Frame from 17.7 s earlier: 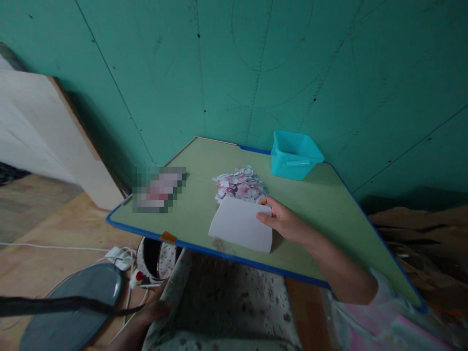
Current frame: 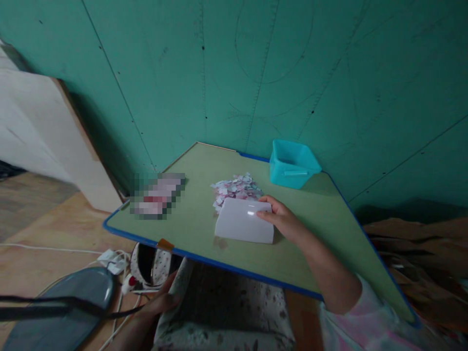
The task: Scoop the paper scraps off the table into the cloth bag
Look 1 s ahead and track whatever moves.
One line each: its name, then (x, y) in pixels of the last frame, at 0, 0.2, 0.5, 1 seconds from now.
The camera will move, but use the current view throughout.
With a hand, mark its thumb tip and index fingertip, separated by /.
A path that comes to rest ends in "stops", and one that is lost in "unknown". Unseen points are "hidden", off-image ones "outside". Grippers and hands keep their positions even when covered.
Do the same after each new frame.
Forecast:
wicker basket with floral cloth lining: hidden (225, 311) (218, 310) (210, 312)
white scooping sheet: (244, 221) (241, 226) (238, 227) (233, 235)
right hand: (257, 213)/(258, 206) (255, 217)/(256, 210) (253, 220)/(254, 214) (248, 227)/(248, 220)

